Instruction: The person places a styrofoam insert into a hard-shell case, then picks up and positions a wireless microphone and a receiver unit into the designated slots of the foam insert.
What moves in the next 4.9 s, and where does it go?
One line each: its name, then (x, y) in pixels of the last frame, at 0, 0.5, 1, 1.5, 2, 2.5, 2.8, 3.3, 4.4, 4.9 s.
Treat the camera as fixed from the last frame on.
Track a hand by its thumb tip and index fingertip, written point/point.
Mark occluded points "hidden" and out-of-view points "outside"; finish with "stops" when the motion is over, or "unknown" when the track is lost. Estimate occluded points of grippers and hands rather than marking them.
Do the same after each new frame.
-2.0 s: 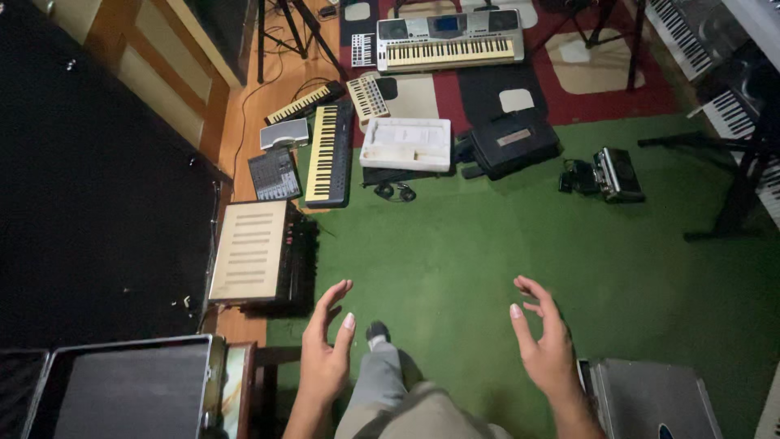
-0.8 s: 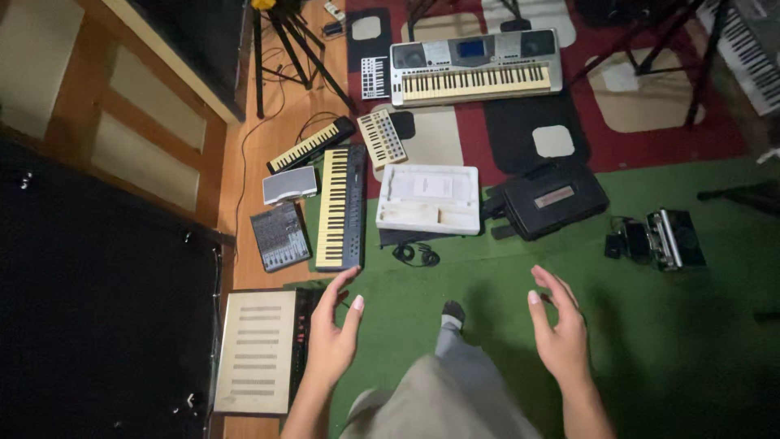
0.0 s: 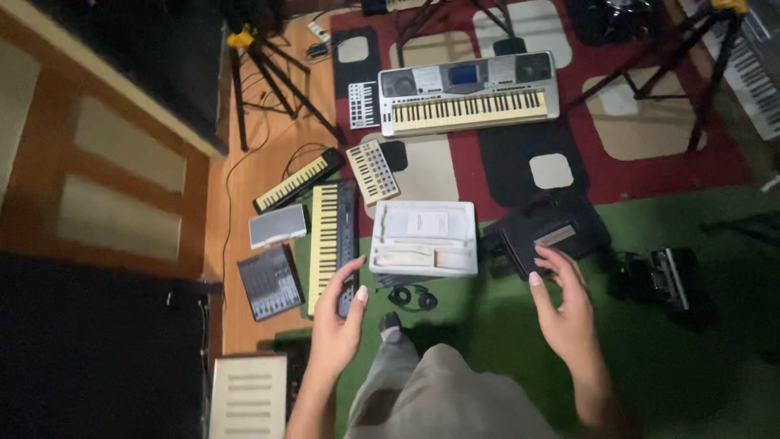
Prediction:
white foam insert with paper manual: (423, 238) (423, 238) (423, 238) (423, 238) (423, 238) (444, 174) (447, 175) (444, 174) (433, 144) (411, 140)
left hand: (363, 290)/(361, 261) (337, 253)/(336, 225) (345, 223)/(342, 196) (364, 164)/(357, 148) (361, 194)/(354, 193) (384, 195)/(372, 191) (390, 196)/(384, 194) (380, 194)/(380, 188) (294, 205)/(288, 177) (261, 224)/(254, 187)
right hand: (532, 277)/(540, 248) (510, 273)/(519, 247) (506, 244)/(517, 218) (510, 175)/(518, 156) (526, 176)/(535, 169) (502, 183)/(515, 172) (501, 188)/(514, 177) (504, 190)/(510, 182) (579, 211)/(581, 192) (573, 221)/(577, 197)

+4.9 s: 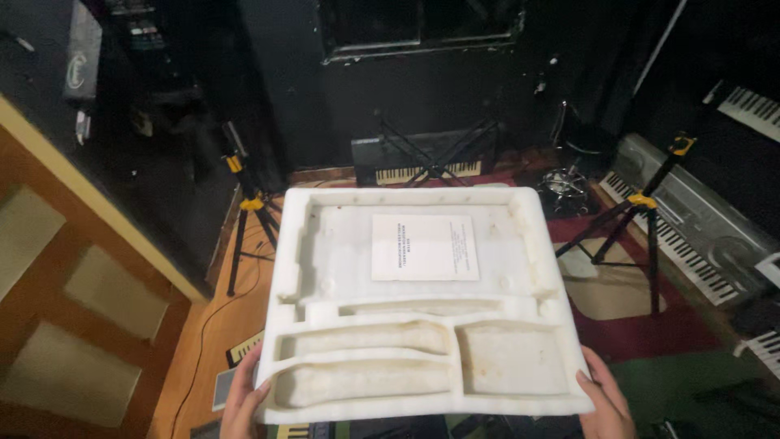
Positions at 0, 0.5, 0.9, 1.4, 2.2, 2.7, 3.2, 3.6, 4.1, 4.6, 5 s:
white foam insert with paper manual: (419, 300) (436, 316) (430, 326) (418, 333) outside outside outside outside hidden hidden hidden
left hand: (267, 388)/(264, 346) (288, 377)/(287, 349) (280, 397)/(278, 359) outside/(255, 404) outside unknown
right hand: (581, 379)/(576, 354) (595, 388)/(589, 377) (590, 391)/(578, 361) (578, 364)/(568, 339) (352, 405)/(325, 393) outside outside unknown

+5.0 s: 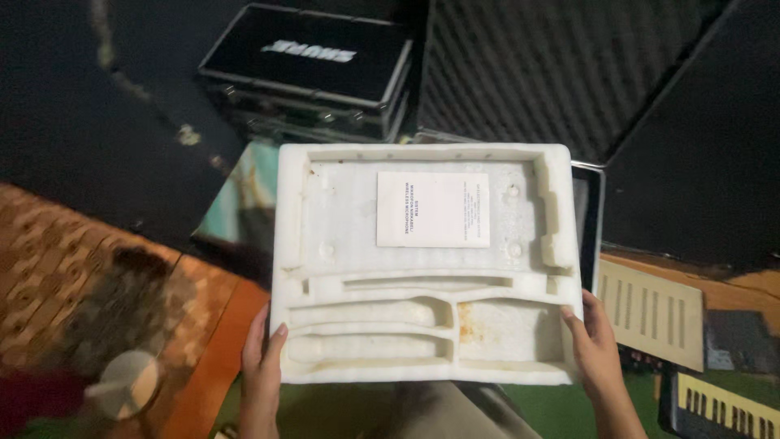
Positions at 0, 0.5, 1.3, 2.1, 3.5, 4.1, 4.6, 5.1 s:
white foam insert with paper manual: (425, 262) (499, 208) (508, 196) (501, 199) (501, 205) (504, 209) stops
left hand: (283, 328)/(275, 304) (356, 237)/(348, 218) (386, 200)/(381, 184) (399, 202)/(394, 188) (406, 219)/(397, 182) (450, 260)/(450, 245) (453, 281)/(451, 263) (461, 241)/(447, 239)
right hand: (566, 311)/(576, 293) (630, 279)/(638, 264) (616, 274)/(628, 266) (594, 265)/(603, 255) (586, 267)/(611, 245) (529, 285)/(536, 273) (506, 295)/(516, 283) (518, 269)/(530, 263)

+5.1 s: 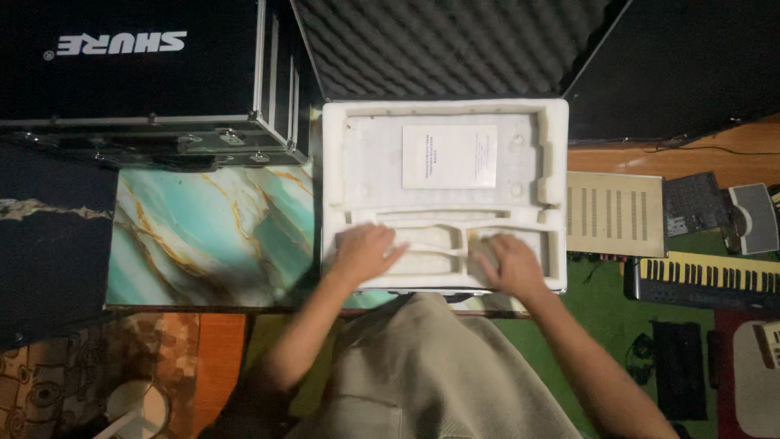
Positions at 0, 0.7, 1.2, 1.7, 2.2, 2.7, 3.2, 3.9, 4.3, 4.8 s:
white foam insert with paper manual: (444, 195) (441, 181) (439, 200) (440, 206) (446, 202) (436, 196) (439, 186) (434, 189) (430, 164) (420, 154)
left hand: (406, 248)/(390, 244) (397, 93)/(396, 65) (397, 103)/(393, 82) (389, 109)/(392, 98) (390, 116)/(385, 79) (356, 109)/(342, 78) (342, 119)/(325, 87) (348, 209)/(327, 175) (354, 221)/(338, 186) (374, 217)/(356, 180)
right hand: (476, 256)/(487, 241) (488, 95)/(491, 63) (485, 110)/(487, 83) (492, 122)/(501, 106) (492, 122)/(509, 87) (519, 115)/(540, 84) (522, 132)/(552, 98) (513, 209)/(540, 175) (504, 215)/(529, 181) (461, 208)/(480, 172)

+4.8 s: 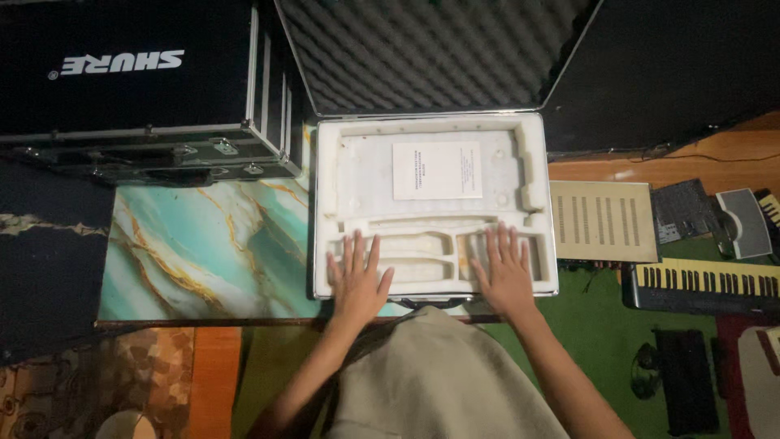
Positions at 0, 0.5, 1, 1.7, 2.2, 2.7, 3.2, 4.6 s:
left hand: (392, 270)/(375, 236) (417, 250)/(407, 214) (405, 261)/(382, 209) (369, 273)/(373, 263) (392, 298)/(383, 316) (525, 394)/(511, 398) outside outside
right hand: (475, 261)/(493, 226) (443, 246)/(454, 212) (463, 257)/(486, 214) (498, 283)/(497, 272) (562, 377)/(556, 392) outside outside outside

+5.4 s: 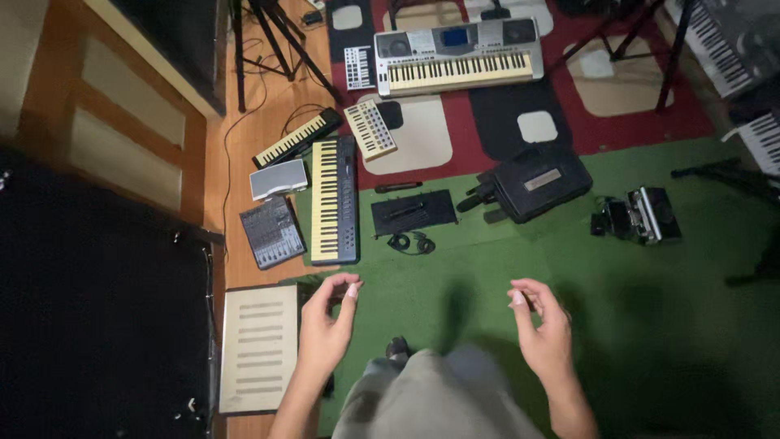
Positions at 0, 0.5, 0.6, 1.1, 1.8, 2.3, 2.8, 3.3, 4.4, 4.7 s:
black microphone and antennas bundle: (406, 212) (406, 212) (406, 212) (406, 212) (406, 212) (406, 212) (406, 212) (406, 212) (417, 189) (418, 193)
left hand: (354, 290)/(354, 279) (358, 180)/(358, 175) (357, 163)/(357, 158) (340, 99)/(337, 93) (341, 64)/(335, 53) (363, 78)/(354, 56) (375, 120)/(367, 101) (387, 155)/(381, 136) (387, 157)/(389, 150) (387, 160)/(389, 153)
right hand: (518, 294)/(517, 281) (494, 185)/(494, 178) (485, 161)/(484, 153) (442, 100)/(442, 93) (417, 76)/(419, 65) (408, 73)/(411, 49) (403, 105)/(405, 85) (413, 139)/(413, 119) (417, 146)/(413, 138) (419, 149)/(415, 145)

